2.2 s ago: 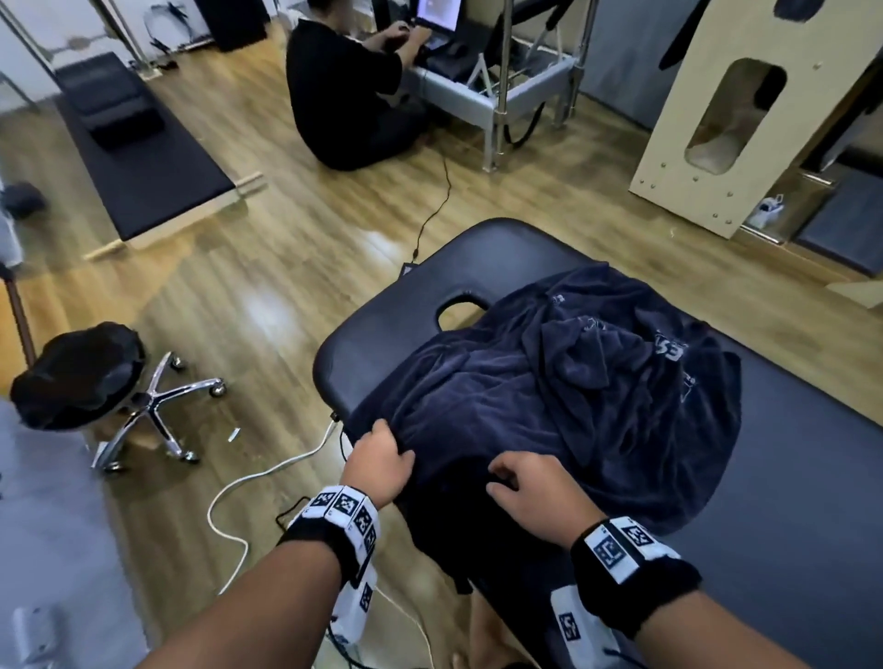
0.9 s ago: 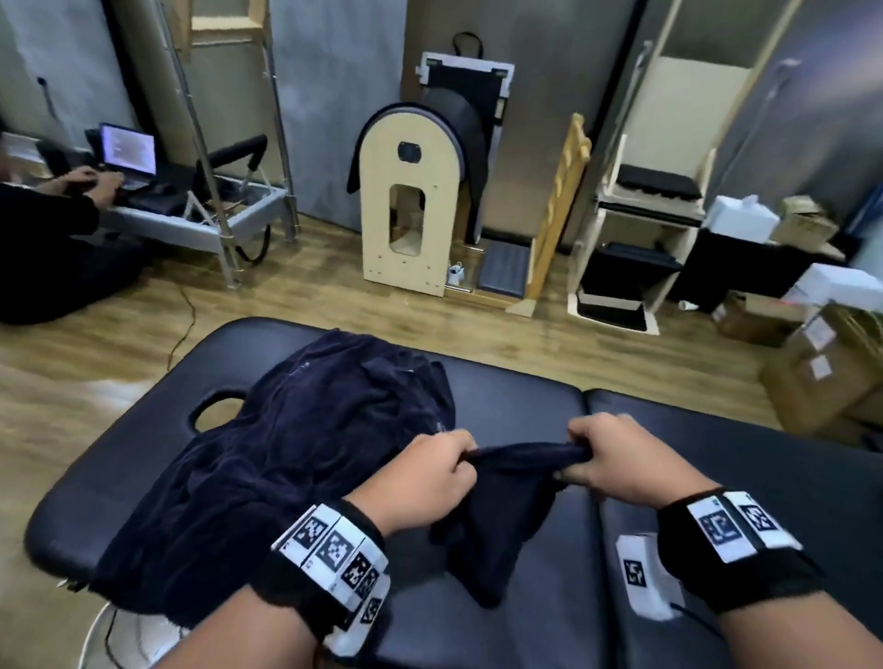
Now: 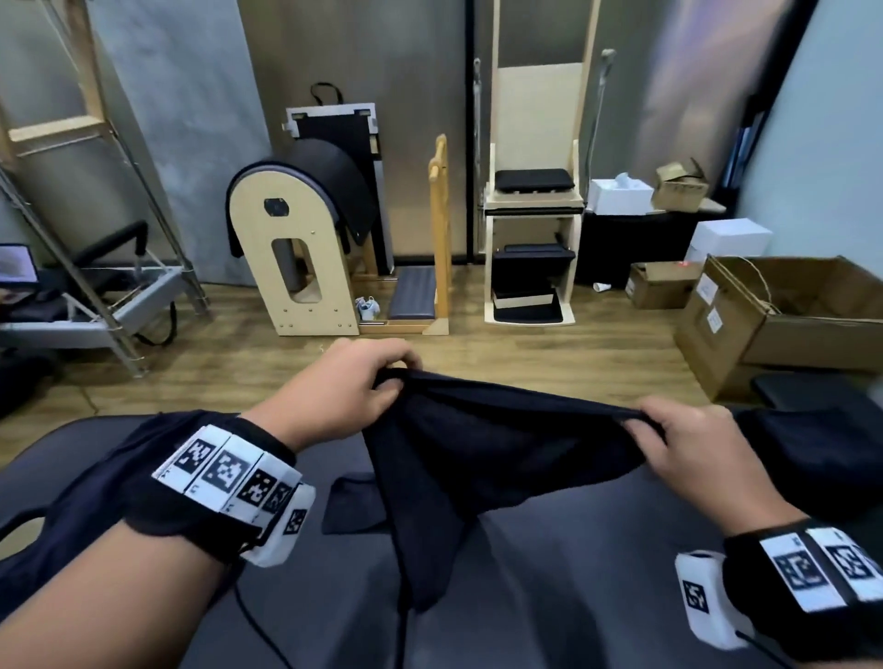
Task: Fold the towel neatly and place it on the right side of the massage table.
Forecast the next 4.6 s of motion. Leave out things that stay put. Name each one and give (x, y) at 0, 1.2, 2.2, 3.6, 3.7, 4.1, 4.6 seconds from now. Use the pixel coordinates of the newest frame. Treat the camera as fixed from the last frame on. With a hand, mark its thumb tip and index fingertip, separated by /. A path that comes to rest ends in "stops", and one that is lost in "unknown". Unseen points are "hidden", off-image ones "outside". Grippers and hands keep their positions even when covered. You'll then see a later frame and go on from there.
dark navy towel with white logo: (462, 455) (522, 295) outside (583, 559) (584, 556) (577, 465) (590, 435)
left hand: (398, 379)/(421, 375) (389, 273)/(407, 257) outside (489, 475)/(492, 471) (488, 474)/(491, 471) (489, 393)/(492, 389) (492, 477)/(506, 475)
right hand: (629, 417)/(633, 429) (718, 281)/(719, 277) outside (647, 492)/(638, 483) (649, 490)/(642, 482) (669, 406)/(666, 401) (725, 474)/(701, 466)

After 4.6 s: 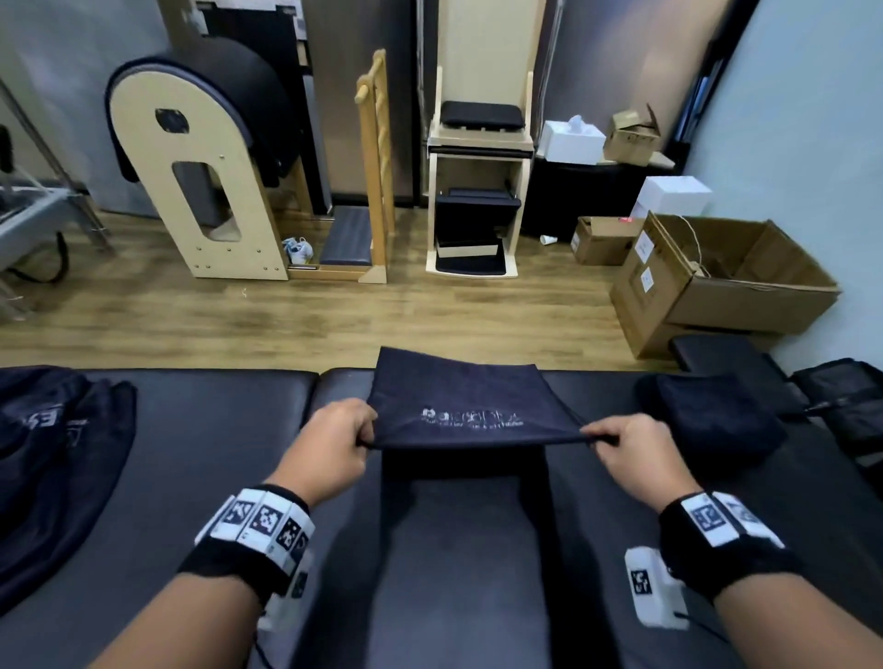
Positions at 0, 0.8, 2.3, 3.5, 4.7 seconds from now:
dark navy towel with white logo: (466, 407) (491, 562) (540, 625) (545, 530) (753, 394)
left hand: (350, 456)/(360, 454) (378, 531)/(382, 532) outside (523, 525)/(493, 514) (710, 422)/(702, 437)
right hand: (602, 448)/(581, 439) (606, 527)/(601, 528) outside (559, 538)/(579, 545) (767, 410)/(779, 404)

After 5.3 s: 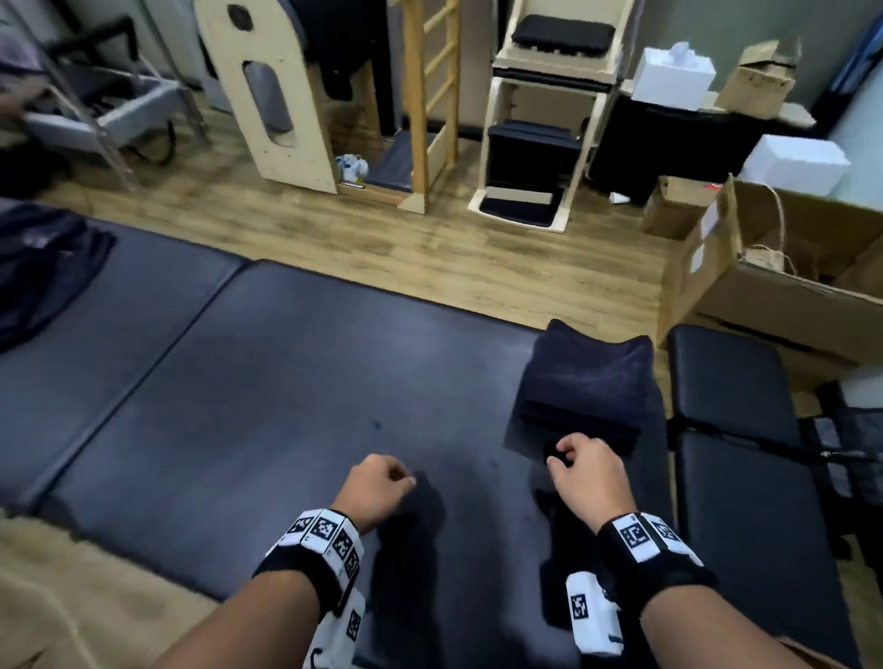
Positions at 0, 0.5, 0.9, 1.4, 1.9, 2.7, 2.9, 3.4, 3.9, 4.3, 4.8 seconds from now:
dark navy towel with white logo: (41, 269) (41, 269) (41, 269) (41, 269) (41, 269) (37, 306) (27, 307) (10, 315) (55, 314) (188, 321) (241, 353)
left hand: (421, 477)/(415, 488) outside outside outside outside outside outside outside outside outside outside
right hand: (558, 457)/(563, 449) outside outside/(144, 647) outside/(1, 591) outside outside outside outside outside (96, 301)/(81, 297) (95, 329)/(75, 314)

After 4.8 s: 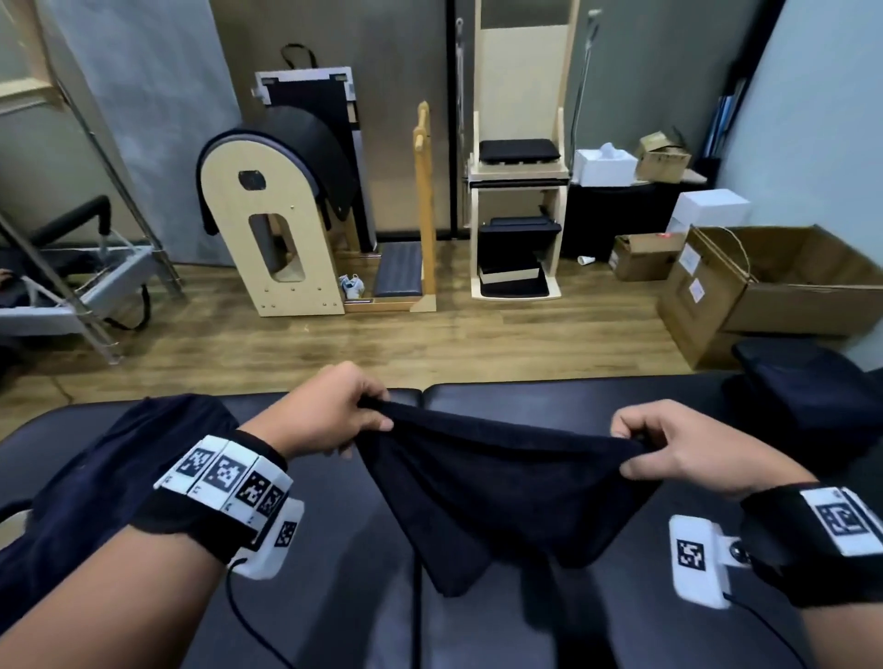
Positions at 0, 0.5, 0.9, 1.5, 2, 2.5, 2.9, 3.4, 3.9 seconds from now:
dark navy towel with white logo: (497, 483) (462, 324) (487, 183) (559, 477) (598, 583) (570, 554) (561, 540) (554, 541) (547, 455)
left hand: (392, 427)/(383, 431) (355, 171)/(357, 180) (330, 72)/(346, 64) (477, 581)/(471, 587) outside (488, 480)/(482, 488) (474, 422)/(473, 422) (475, 436)/(474, 428) (475, 361)/(480, 354)
right hand: (619, 477)/(632, 465) (595, 188)/(603, 185) (703, 130)/(712, 117) (800, 617)/(848, 618) outside (711, 488)/(710, 491) (649, 430)/(647, 431) (621, 445)/(614, 435) (645, 355)/(640, 352)

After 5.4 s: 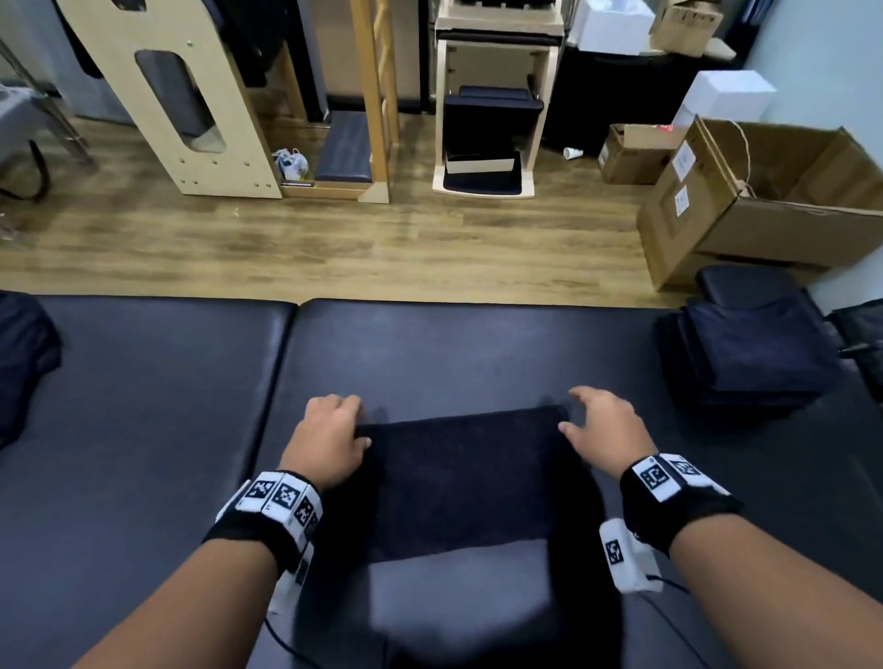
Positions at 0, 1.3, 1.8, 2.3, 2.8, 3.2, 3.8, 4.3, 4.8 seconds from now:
dark navy towel with white logo: (466, 483) (535, 579) (549, 531) (545, 462) (538, 469) (629, 491) (842, 474) (835, 480) (841, 519)
left hand: (362, 441)/(359, 425) outside/(444, 645) (456, 605)/(443, 586) (514, 447)/(489, 406) (500, 466)/(475, 466) (576, 488)/(564, 487) (770, 486)/(734, 433) (791, 541)/(711, 448) outside
right hand: (565, 425)/(569, 402) outside (567, 600)/(567, 594) (568, 459)/(578, 439) (566, 480)/(590, 481) (652, 498)/(657, 496) (841, 484)/(833, 446) (832, 506)/(797, 433) (716, 616)/(707, 599)

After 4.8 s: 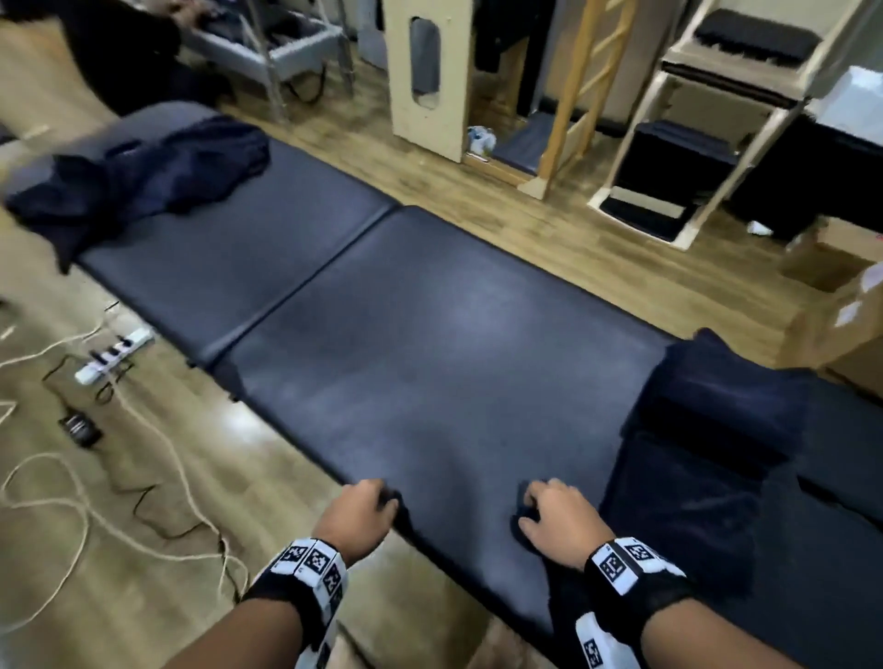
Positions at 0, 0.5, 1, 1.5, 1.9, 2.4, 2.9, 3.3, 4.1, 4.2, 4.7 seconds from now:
dark navy towel with white logo: hidden (146, 181) (146, 181) (146, 181) (146, 181) (133, 184) (131, 176) (174, 211) (212, 220) (215, 223) (235, 208)
left hand: (407, 499)/(399, 506) outside outside outside outside outside (52, 161)/(62, 156) (76, 165)/(76, 161) (137, 152)/(159, 154) (140, 152)/(163, 157) (163, 121)/(155, 114)
right hand: (532, 520)/(537, 512) (317, 552)/(330, 528) (196, 451)/(211, 441) (107, 362)/(129, 357) (45, 271)/(69, 275) (50, 178)/(58, 155) (50, 126)/(52, 123) (127, 170)/(123, 175) (164, 170)/(179, 164) (175, 174)/(185, 167) (212, 202)/(215, 193)

